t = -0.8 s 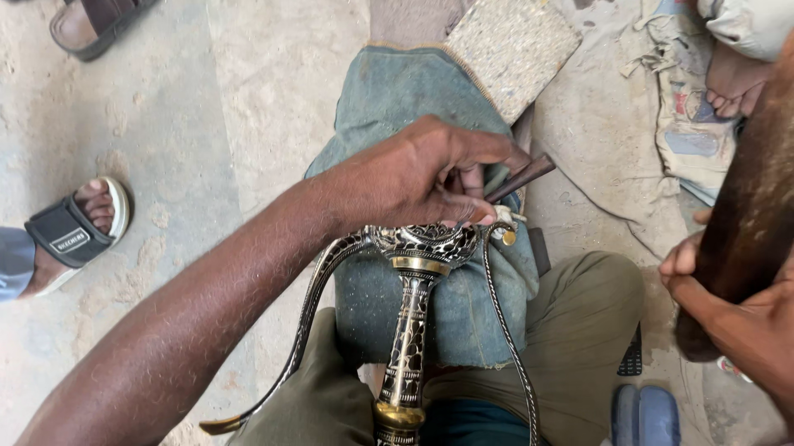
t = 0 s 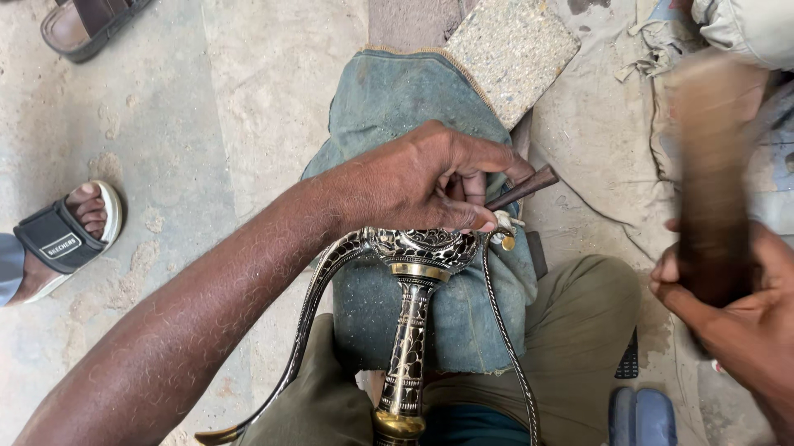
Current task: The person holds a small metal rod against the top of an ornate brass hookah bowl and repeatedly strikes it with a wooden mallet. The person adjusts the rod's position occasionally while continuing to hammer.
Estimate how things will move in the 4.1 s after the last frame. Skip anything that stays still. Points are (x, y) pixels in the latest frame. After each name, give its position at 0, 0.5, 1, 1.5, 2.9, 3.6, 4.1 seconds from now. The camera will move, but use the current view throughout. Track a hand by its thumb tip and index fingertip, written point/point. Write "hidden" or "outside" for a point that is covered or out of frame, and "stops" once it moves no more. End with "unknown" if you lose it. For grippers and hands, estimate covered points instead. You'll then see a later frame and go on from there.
small metal rod: (516, 192) (500, 180) (511, 186) (511, 169) (500, 177) (498, 172) (493, 170)
dark wooden mallet stick: (715, 198) (721, 185) (749, 168) (757, 262) (685, 160) (721, 148) (667, 174)
left hand: (492, 230)/(533, 171) (489, 213)/(508, 159) (492, 217)/(520, 174) (498, 206)/(515, 160) (485, 210)/(504, 165) (486, 206)/(502, 152) (483, 205)/(501, 152)
right hand: (669, 292)/(685, 242) (677, 278)/(688, 237) (666, 254)/(673, 193) (684, 267)/(729, 210) (676, 253)/(679, 200) (664, 229)/(675, 167) (657, 249)/(655, 203)

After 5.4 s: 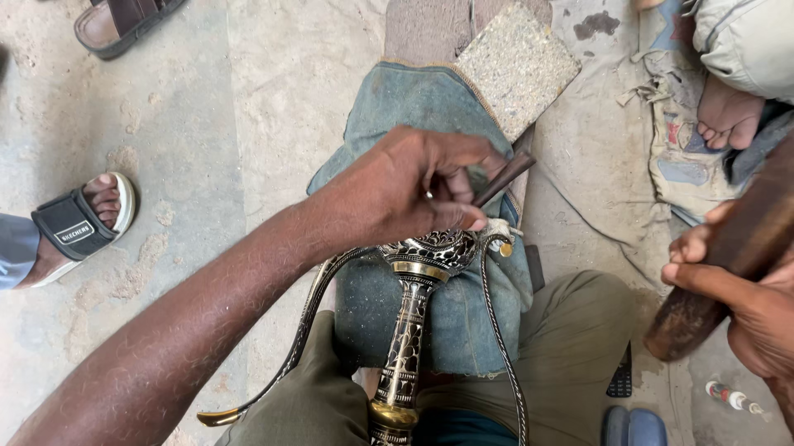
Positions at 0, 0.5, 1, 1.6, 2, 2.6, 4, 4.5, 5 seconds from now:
small metal rod: (496, 183) (475, 188) (502, 233) (476, 80) (487, 169) (513, 197) (503, 189) stops
dark wooden mallet stick: (738, 242) (733, 184) (653, 257) (672, 311) (630, 271) (720, 245) (641, 263) (746, 223) (680, 209)
left hand: (477, 223)/(499, 174) (460, 230)/(473, 176) (475, 255)/(513, 218) (450, 146)/(462, 108) (471, 207)/(494, 173) (485, 226)/(523, 189) (482, 221)/(522, 172) (478, 215)/(515, 166) (476, 214)/(512, 166)
right hand: (677, 273)/(708, 223) (643, 276)/(661, 244) (597, 308)/(614, 294) (577, 326)/(607, 308) (595, 311)/(610, 291) (618, 310)/(637, 281) (625, 311)/(637, 276) (649, 261)/(666, 240) (632, 265)/(648, 236)

